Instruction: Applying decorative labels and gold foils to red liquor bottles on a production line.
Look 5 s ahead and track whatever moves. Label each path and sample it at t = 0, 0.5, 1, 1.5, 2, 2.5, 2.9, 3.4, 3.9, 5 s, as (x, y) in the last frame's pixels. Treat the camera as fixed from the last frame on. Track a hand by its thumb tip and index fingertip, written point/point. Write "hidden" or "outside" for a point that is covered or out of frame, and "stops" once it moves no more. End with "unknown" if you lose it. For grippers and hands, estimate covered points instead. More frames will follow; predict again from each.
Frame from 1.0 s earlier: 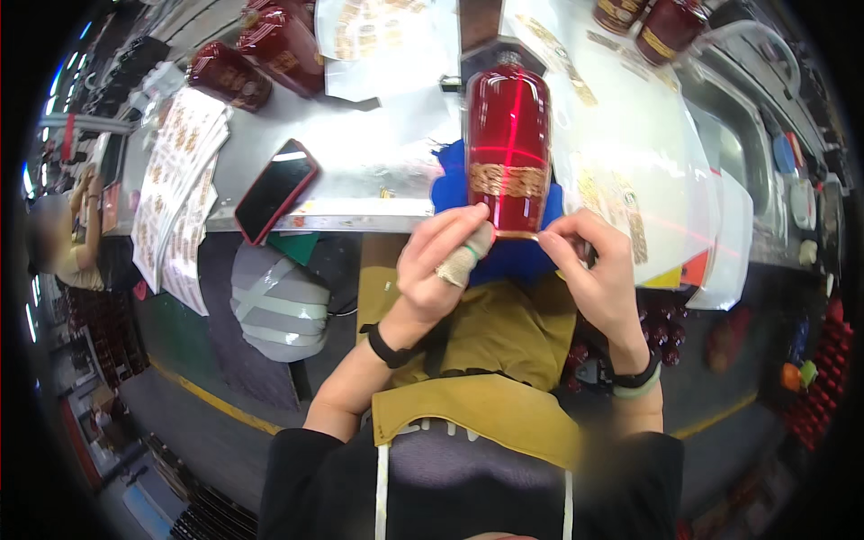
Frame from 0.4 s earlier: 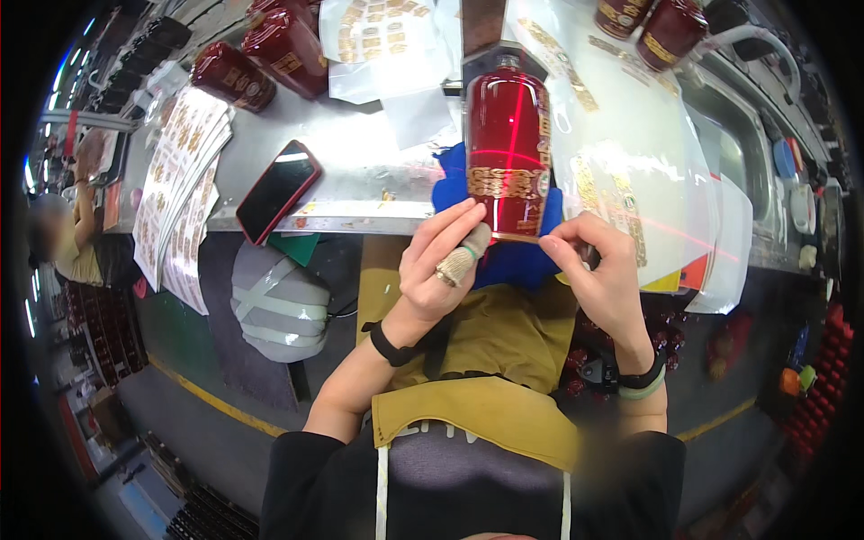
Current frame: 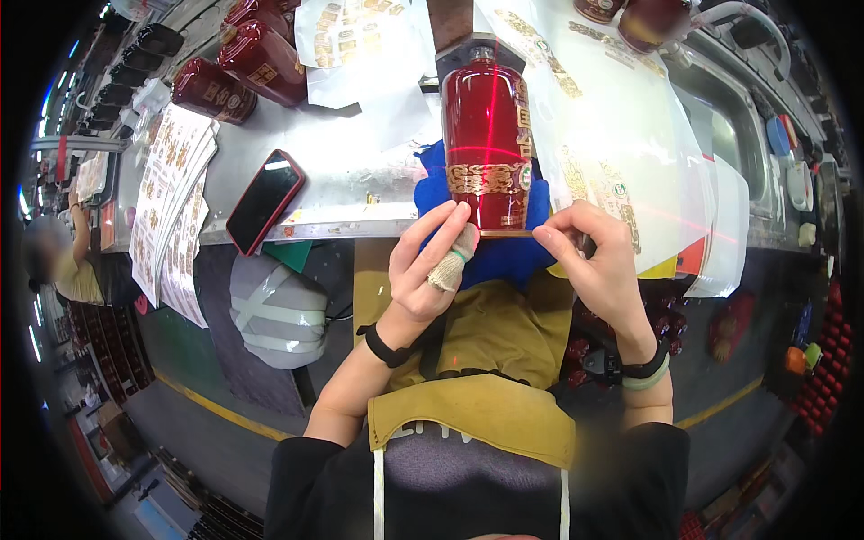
thin gold foil strip: (510, 234) (504, 232) (511, 232) (507, 234) (508, 233) (512, 232) (503, 233) (501, 230) (500, 231) (528, 220)
left hand: (469, 230)/(467, 224) (466, 224)/(462, 215) (480, 228)/(480, 220) (457, 232)/(456, 215) (479, 227)/(482, 222) (473, 231)/(470, 226) (472, 225)/(465, 217) (465, 231)/(471, 220) (465, 231)/(467, 211) (496, 239)/(496, 225)
right hand: (540, 233)/(550, 236) (532, 231)/(544, 232) (535, 229)/(547, 228) (537, 235)/(549, 236) (534, 227)/(544, 230) (538, 231)/(549, 232) (529, 231)/(538, 232) (525, 229)/(534, 231) (526, 231)/(533, 233) (553, 215)/(564, 223)

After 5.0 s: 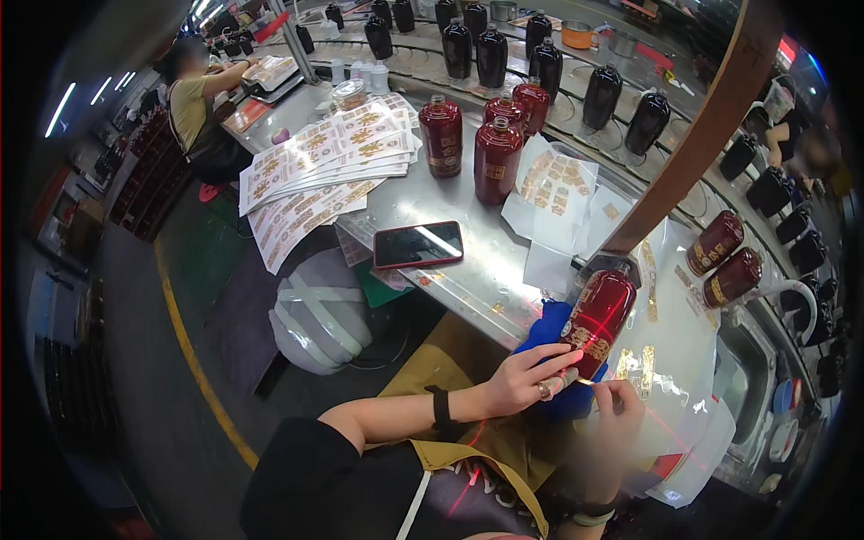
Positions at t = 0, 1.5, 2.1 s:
thin gold foil strip: (583, 381) (565, 375) (575, 383)
left hand: (559, 381)/(567, 372) (542, 363)/(548, 349) (545, 363)/(553, 352)

